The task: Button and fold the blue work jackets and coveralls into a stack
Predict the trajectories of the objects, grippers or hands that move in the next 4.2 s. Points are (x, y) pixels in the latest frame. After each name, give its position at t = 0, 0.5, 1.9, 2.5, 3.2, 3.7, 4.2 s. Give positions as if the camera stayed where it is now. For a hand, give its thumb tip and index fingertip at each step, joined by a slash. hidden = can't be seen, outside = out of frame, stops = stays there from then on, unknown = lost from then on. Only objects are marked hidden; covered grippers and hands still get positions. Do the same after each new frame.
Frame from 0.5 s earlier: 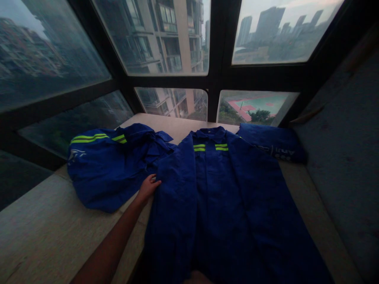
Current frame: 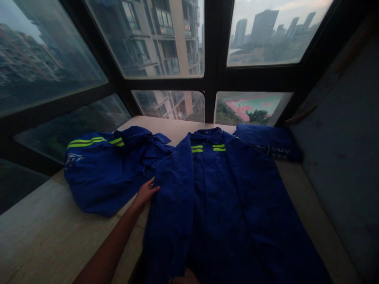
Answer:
blue work jacket with neon stripes: (216, 205) (214, 202) (210, 192) stops
left hand: (165, 186)/(159, 179) (158, 183)/(154, 179) (160, 199)/(157, 194) (147, 188)/(147, 184) (149, 164)/(151, 158) (184, 211)/(187, 197) (235, 234)/(237, 223)

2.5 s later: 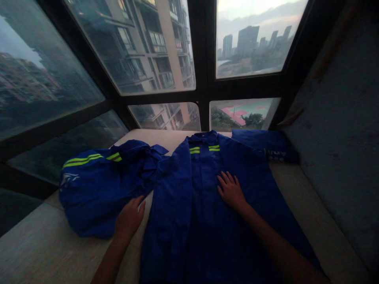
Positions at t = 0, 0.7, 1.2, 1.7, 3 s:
blue work jacket with neon stripes: (210, 205) (210, 205) (210, 205) (212, 202) (201, 203)
left hand: (146, 204)/(146, 200) (148, 178)/(150, 172) (186, 227)/(189, 211) (241, 249)/(242, 236) (215, 254)/(208, 231)
right hand: (219, 187)/(218, 177) (219, 187)/(217, 177) (264, 202)/(262, 190) (298, 244)/(295, 230) (208, 152)/(207, 150)

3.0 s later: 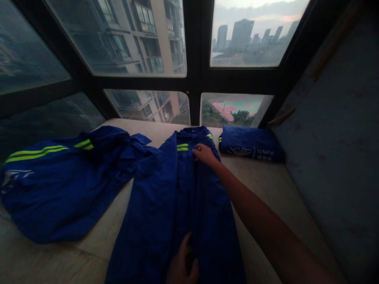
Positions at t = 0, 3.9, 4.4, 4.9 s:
blue work jacket with neon stripes: (187, 205) (201, 203) (200, 203) (201, 206)
right hand: (197, 150)/(196, 147) (186, 166)/(183, 158) outside/(206, 267) outside/(210, 269)

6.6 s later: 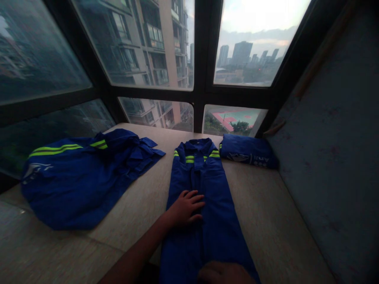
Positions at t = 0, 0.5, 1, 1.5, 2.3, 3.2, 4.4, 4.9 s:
blue work jacket with neon stripes: (201, 209) (201, 196) (198, 196) (197, 197) (201, 213) (203, 216) (195, 180) (192, 172)
left hand: (203, 221)/(208, 206) (174, 198)/(181, 199) unknown

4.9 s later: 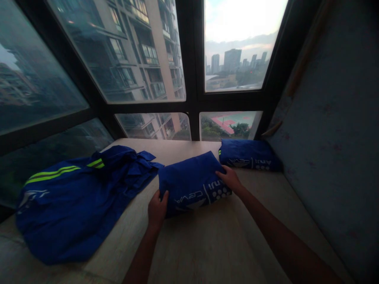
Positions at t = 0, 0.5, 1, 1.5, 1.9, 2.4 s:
blue work jacket with neon stripes: (192, 184) (197, 194) (217, 225) (233, 211) (251, 143) (246, 148)
left hand: (167, 191)/(167, 192) (171, 196)/(166, 203) (180, 224)/(178, 220) (195, 207)/(192, 203) (222, 142)/(220, 140) (229, 150)/(226, 147)
right hand: (217, 173)/(216, 170) (220, 185)/(225, 182) (256, 228)/(258, 213) (274, 211)/(271, 207) (287, 144)/(289, 141) (275, 153)/(274, 152)

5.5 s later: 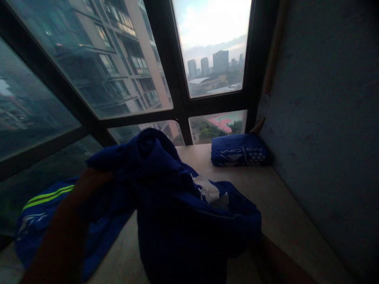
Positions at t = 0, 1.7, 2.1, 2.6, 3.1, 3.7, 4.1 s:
blue work jacket with white inner label: hidden (205, 232) (223, 225) (219, 228) (221, 228) (206, 229) (213, 229)

